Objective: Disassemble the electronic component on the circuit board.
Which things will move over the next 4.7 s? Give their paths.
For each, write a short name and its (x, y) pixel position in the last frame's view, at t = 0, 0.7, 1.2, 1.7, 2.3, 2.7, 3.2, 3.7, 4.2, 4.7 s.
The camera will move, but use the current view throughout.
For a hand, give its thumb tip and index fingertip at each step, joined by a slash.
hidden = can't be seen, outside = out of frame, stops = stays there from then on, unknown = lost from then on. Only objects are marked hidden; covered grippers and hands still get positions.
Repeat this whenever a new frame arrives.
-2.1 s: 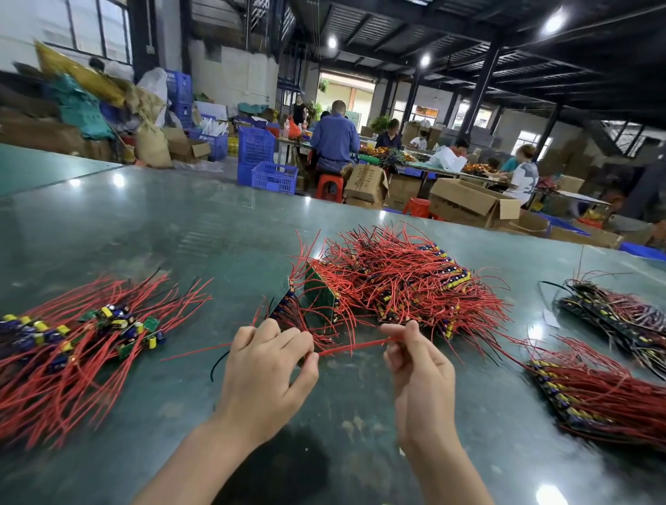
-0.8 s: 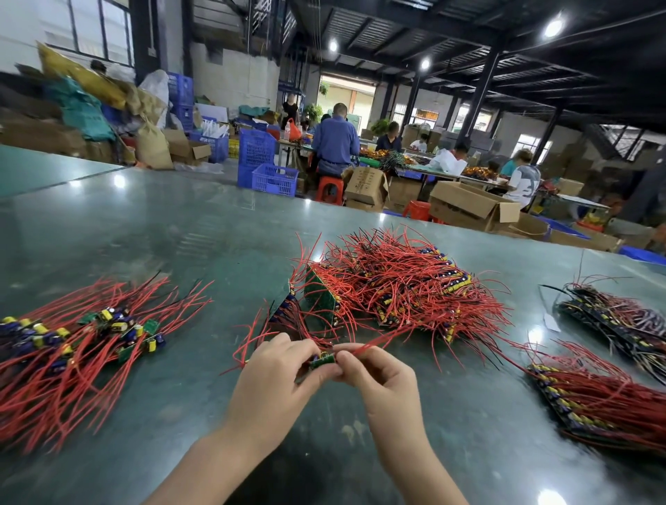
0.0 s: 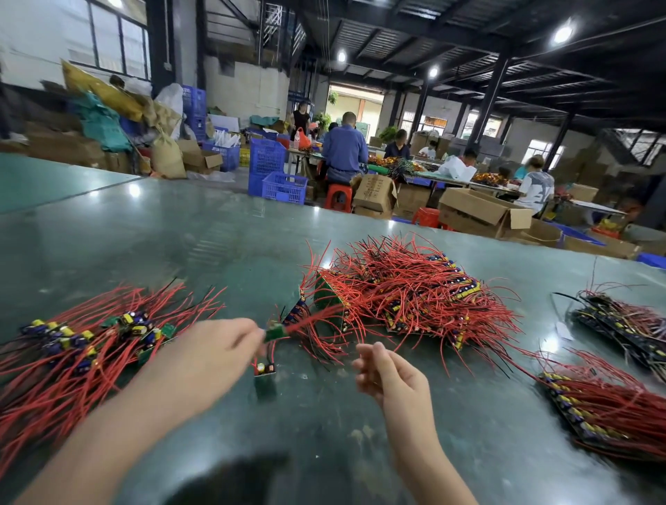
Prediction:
small green circuit board with red wires: (268, 377) (268, 377) (298, 373) (316, 379) (333, 375) (328, 377) (329, 376) (340, 370) (325, 379) (316, 378)
small green circuit board with red and black wires: (259, 378) (259, 378) (288, 375) (303, 381) (319, 374) (315, 376) (317, 376) (306, 398) (294, 425) (294, 425)
left hand: (263, 324)/(256, 353) (274, 384)/(268, 341) (297, 380)/(299, 367) (313, 389)/(330, 329) (312, 377)/(320, 366) (315, 384)/(320, 367) (316, 386)/(315, 375) (320, 381)/(307, 358) (330, 394)/(339, 356) (321, 400)/(313, 318)
right hand: (373, 345)/(351, 354) (345, 363)/(325, 378) (331, 384)/(319, 371) (317, 392)/(311, 366) (330, 384)/(319, 368) (327, 384)/(318, 372) (321, 385)/(323, 376) (327, 377)/(332, 372) (331, 371)/(314, 380) (333, 380)/(327, 375)

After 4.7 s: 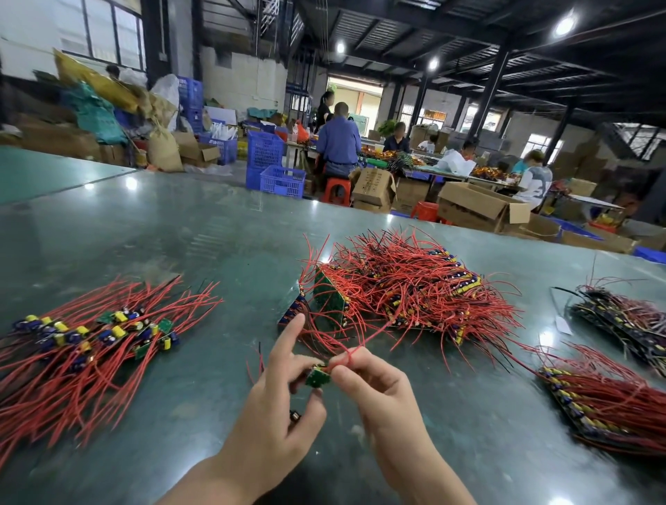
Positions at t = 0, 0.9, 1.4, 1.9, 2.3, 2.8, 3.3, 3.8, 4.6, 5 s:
small green circuit board with red wires: (317, 377) (308, 384) (318, 382) (333, 372) (340, 370) (332, 358) (328, 369) (320, 367) (301, 359) (300, 361)
left hand: (322, 396)/(313, 315) (335, 377)/(335, 372) (346, 374)/(341, 379) (341, 375)/(329, 397) (340, 371)/(342, 382) (328, 363)/(309, 381) (326, 370)/(302, 385) (319, 367)/(289, 388) (298, 359)/(270, 370) (298, 357)/(267, 383)
right hand: (333, 377)/(327, 372) (371, 355)/(374, 340) (381, 348)/(386, 335) (342, 369)/(339, 359) (349, 362)/(353, 353) (353, 363)/(351, 351) (334, 364)/(332, 366) (369, 345)/(364, 345) (418, 329)/(395, 321) (400, 333)/(401, 325)

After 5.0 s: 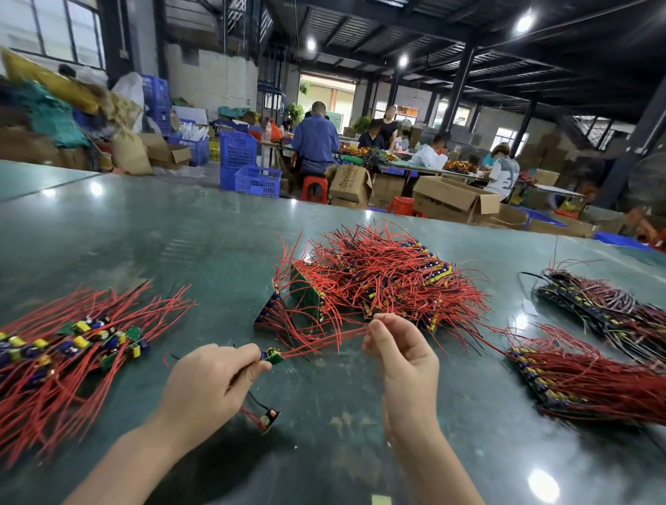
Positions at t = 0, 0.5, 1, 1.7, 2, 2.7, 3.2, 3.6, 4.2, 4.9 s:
small green circuit board with red wires: (272, 356) (271, 355) (242, 333) (146, 350) stops
small green circuit board with red and black wires: (267, 420) (267, 420) (267, 420) (267, 420) (267, 431) (283, 414) (300, 371) (292, 388) (300, 377) (313, 382)
left hand: (269, 353)/(241, 381) (265, 362)/(246, 367) (239, 335)/(243, 327) (254, 385)/(256, 378) (258, 383)/(260, 390) (275, 388)/(278, 341) (283, 354)/(312, 366) (296, 427)/(318, 398) (309, 384)/(321, 390) (318, 379)/(320, 406)
right hand: (370, 323)/(371, 314) (377, 326)/(372, 317) (367, 326)/(362, 314) (333, 363)/(317, 356) (262, 419)/(269, 406) (267, 421)/(288, 409) (300, 373)/(298, 361) (293, 373)/(297, 363) (309, 364)/(307, 361) (342, 341)/(345, 334)

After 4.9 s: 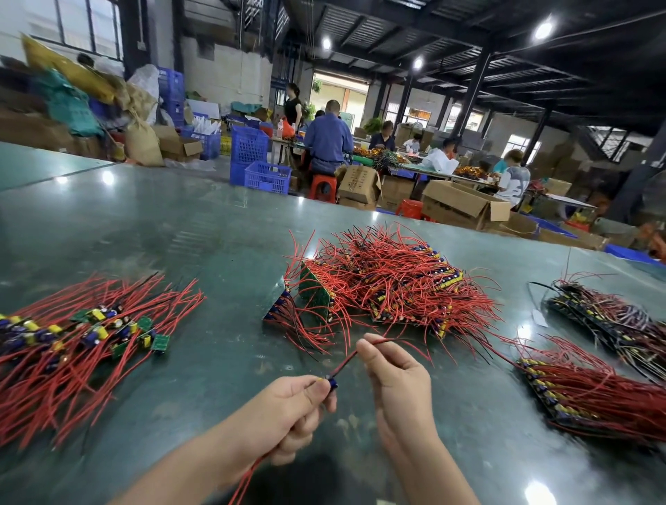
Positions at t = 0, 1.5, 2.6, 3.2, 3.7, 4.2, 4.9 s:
small green circuit board with red and black wires: (330, 384) (323, 367) (364, 349) (376, 341) (381, 339) (387, 340) (344, 354)
left hand: (331, 380)/(330, 408) (313, 371)/(307, 380) (324, 388)/(319, 404) (325, 392)/(324, 401) (342, 404)/(343, 428) (352, 420)/(366, 437) (315, 367)/(320, 402)
right hand: (354, 343)/(358, 336) (322, 356)/(320, 353) (365, 339)/(365, 330) (378, 333)/(378, 324) (384, 335)/(383, 323) (390, 332)/(389, 324) (340, 349)/(336, 342)

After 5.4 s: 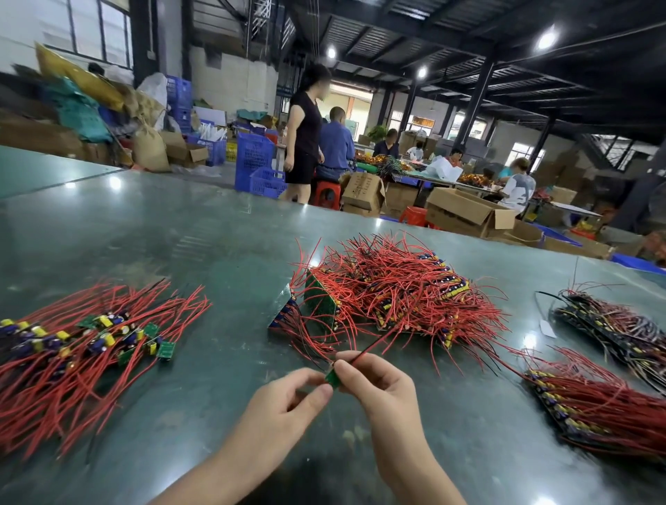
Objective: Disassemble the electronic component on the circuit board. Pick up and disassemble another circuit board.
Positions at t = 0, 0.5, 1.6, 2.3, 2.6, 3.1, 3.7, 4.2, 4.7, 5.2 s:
small green circuit board with red and black wires: (334, 377) (216, 301) hidden hidden hidden hidden hidden hidden hidden hidden
green circuit board panel with red wires: (283, 312) (283, 312) (283, 312) (274, 311) (287, 297) (308, 360) (300, 353) stops
left hand: (328, 384)/(336, 385) (211, 305)/(207, 309) (305, 374)/(315, 364) (277, 354)/(291, 349) (246, 328)/(273, 332) (308, 364)/(327, 346) (312, 358)/(323, 345) (321, 352)/(322, 341) (318, 372)/(318, 350) (318, 374)/(314, 351)
right hand: (333, 368)/(330, 362) (323, 376)/(319, 354) (363, 370)/(359, 354) (295, 312)/(291, 320) (314, 324)/(304, 320) (342, 339)/(330, 348) (324, 351)/(317, 356) (327, 350)/(322, 342) (329, 361)/(314, 366) (327, 373)/(308, 361)

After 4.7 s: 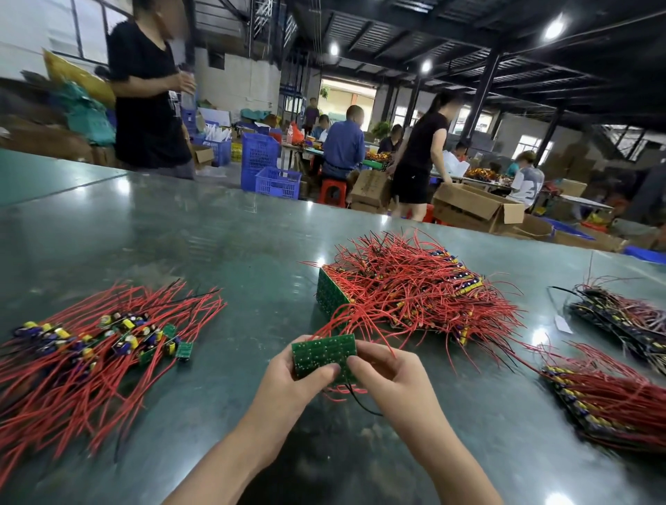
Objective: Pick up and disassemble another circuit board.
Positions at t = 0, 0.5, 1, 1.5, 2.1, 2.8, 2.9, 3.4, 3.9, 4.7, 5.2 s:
green circuit board panel with red wires: (324, 358) (321, 357) (314, 359) (276, 354) (278, 341) stops
small green circuit board piece with red wires: hidden hidden hidden (378, 329) (340, 347) (343, 357) (342, 358) (354, 365) (351, 364) (371, 338) (337, 352)
small green circuit board piece with red and black wires: hidden hidden hidden (370, 347) (340, 363) (335, 369) (335, 369) (337, 376) (333, 374) hidden hidden
left hand: (336, 371)/(335, 349) (336, 373)/(331, 350) (339, 370)/(317, 369) (279, 353)/(251, 315) (343, 373)/(338, 338) (343, 371)/(345, 351) (346, 372)/(347, 353) (346, 380)/(350, 356) (346, 376)/(347, 367) (319, 393)/(327, 319) (331, 358)/(331, 345)
right hand: (347, 360)/(334, 366) (345, 371)/(327, 360) (337, 367)/(326, 357) (366, 348)/(364, 328) (338, 367)/(330, 347) (344, 358)/(339, 347) (344, 364)/(339, 349) (350, 374)/(336, 354) (350, 369)/(339, 349) (363, 349)/(359, 327) (337, 361)/(330, 338)

